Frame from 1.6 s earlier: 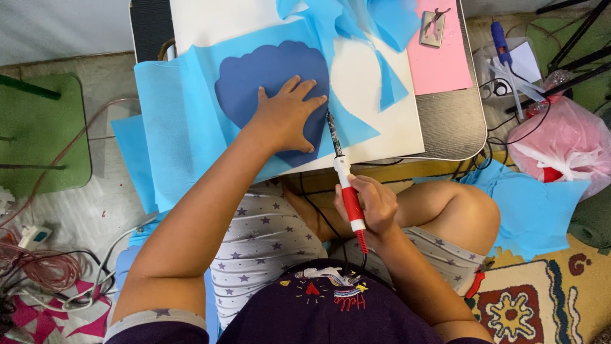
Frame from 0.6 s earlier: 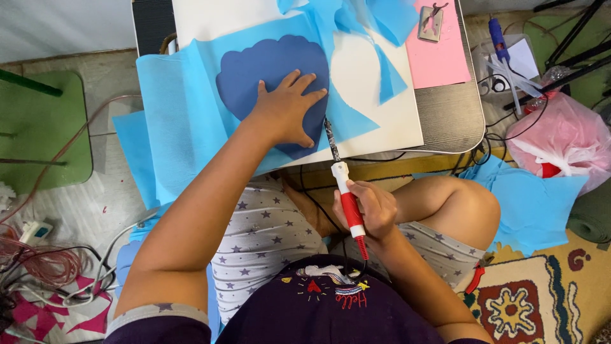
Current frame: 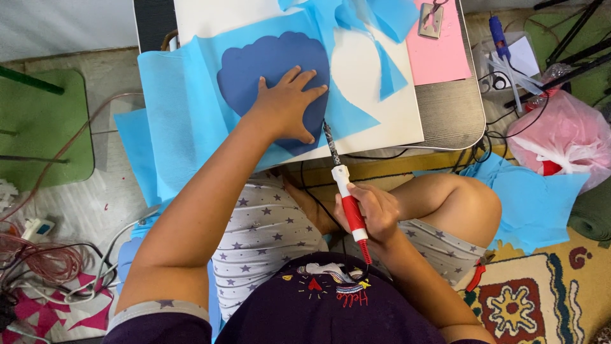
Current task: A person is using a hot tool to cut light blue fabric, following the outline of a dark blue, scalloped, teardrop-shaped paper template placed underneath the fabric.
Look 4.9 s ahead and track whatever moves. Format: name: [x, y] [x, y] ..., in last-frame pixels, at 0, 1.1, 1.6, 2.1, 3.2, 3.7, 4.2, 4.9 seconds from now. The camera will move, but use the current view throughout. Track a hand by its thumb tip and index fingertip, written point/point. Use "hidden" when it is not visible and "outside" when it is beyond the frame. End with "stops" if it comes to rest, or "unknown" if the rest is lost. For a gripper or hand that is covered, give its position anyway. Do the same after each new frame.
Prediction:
red and white soldering iron: [346, 190] [348, 209] [348, 215] [349, 220] [359, 206] [357, 183] [364, 184] [351, 188]
right hand: [339, 193]/[349, 189] [341, 213]/[354, 208] [342, 218]/[353, 213] [342, 224]/[354, 220] [352, 210]/[365, 204] [350, 186]/[363, 184] [355, 188]/[370, 183] [343, 191]/[357, 187]

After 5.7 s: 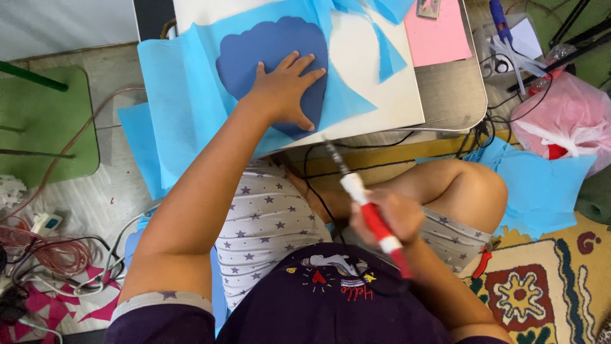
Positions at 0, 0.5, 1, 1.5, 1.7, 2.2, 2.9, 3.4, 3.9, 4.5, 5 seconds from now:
red and white soldering iron: [361, 198] outside outside outside outside outside outside outside outside outside outside
light blue fabric sheet with crumpled end: [321, 11] [321, 11] [317, 13] outside outside outside stops
left hand: [311, 131]/[321, 67] [311, 129]/[310, 54] [312, 129]/[307, 46] [312, 128]/[307, 47] [312, 127]/[307, 46] [319, 119]/[309, 48] [322, 87]/[317, 37] stops
right hand: [369, 199]/[371, 198] outside outside outside outside outside outside outside outside outside outside

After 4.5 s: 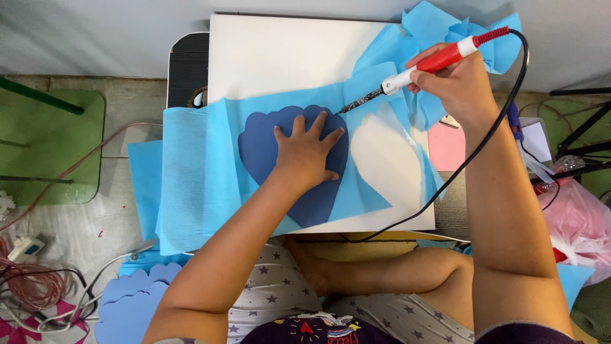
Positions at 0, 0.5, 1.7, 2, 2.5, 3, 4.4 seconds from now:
red and white soldering iron: [406, 77] [405, 79] [414, 91] [413, 113] [405, 155] [401, 173] [404, 43]
left hand: [337, 178]/[341, 130] [338, 179]/[341, 131] [338, 178]/[339, 127] [333, 178]/[338, 132] [335, 178]/[338, 132] [334, 179]/[339, 132] [336, 176]/[328, 122]
right hand: [412, 74]/[410, 69] [413, 78]/[410, 69] [416, 93]/[418, 82] [419, 116]/[418, 103] [402, 156]/[410, 148] [397, 177]/[405, 170] [418, 37]/[424, 30]

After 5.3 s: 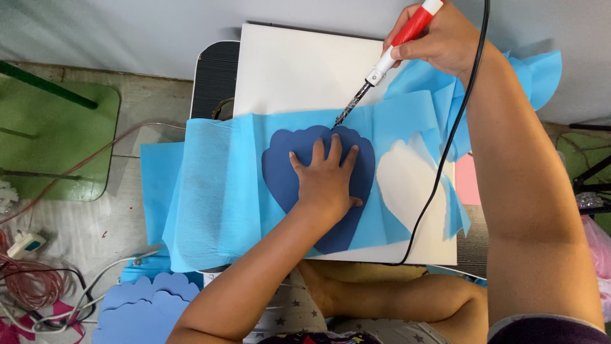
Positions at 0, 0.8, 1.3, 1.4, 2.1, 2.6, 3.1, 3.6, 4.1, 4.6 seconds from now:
red and white soldering iron: [387, 60] [389, 59] [389, 60] [392, 61] [393, 62] [409, 72] [419, 91] [428, 105] [434, 118] [433, 113]
right hand: [391, 55]/[393, 47] [396, 55]/[395, 43] [397, 54]/[396, 43] [399, 54]/[397, 43] [399, 58]/[399, 45] [415, 67]/[420, 59] [427, 87]/[436, 79] [437, 104]/[447, 97] [433, 122]/[451, 110] [439, 111]/[452, 105]

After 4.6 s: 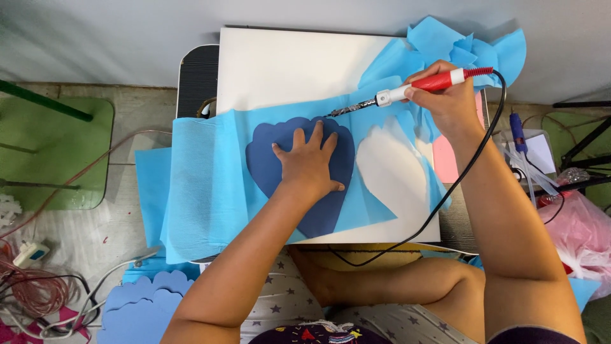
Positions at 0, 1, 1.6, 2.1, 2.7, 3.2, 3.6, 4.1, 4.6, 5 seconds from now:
red and white soldering iron: [400, 93] [399, 79] [411, 91] [398, 65] [328, 59] [319, 55] [323, 51] [329, 51] [335, 54] [343, 56]
left hand: [343, 189]/[334, 134] [343, 189]/[337, 133] [344, 189]/[333, 131] [342, 191]/[324, 134] [344, 189]/[303, 130] stops
right hand: [405, 91]/[416, 84] [402, 76]/[413, 67] [415, 89]/[426, 81] [405, 58]/[416, 49] [330, 56]/[333, 43] [321, 49]/[322, 37] [326, 43]/[323, 33] [334, 45]/[333, 35] [341, 47]/[343, 36] [348, 51]/[350, 41]

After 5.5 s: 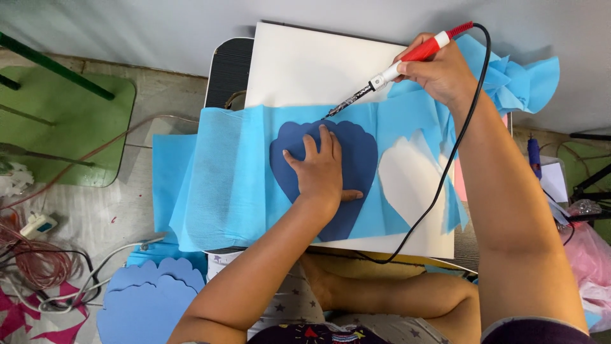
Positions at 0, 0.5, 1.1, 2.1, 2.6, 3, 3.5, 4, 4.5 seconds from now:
red and white soldering iron: [391, 74] [404, 86] [416, 110] [411, 106] [419, 94] [411, 109] [366, 90] [356, 84] [353, 84]
left hand: [362, 199]/[331, 133] [362, 199]/[332, 133] [364, 197]/[336, 133] [357, 197]/[335, 134] [361, 197]/[332, 133] [344, 177]/[324, 139] [344, 183]/[323, 138] [345, 181]/[309, 132] [345, 181]/[304, 133]
right hand: [397, 68]/[405, 63] [411, 81]/[418, 78] [417, 113]/[432, 103] [414, 110]/[425, 99] [425, 91]/[437, 84] [417, 107]/[431, 99] [368, 88]/[377, 80] [358, 79]/[367, 72] [355, 78]/[364, 72]

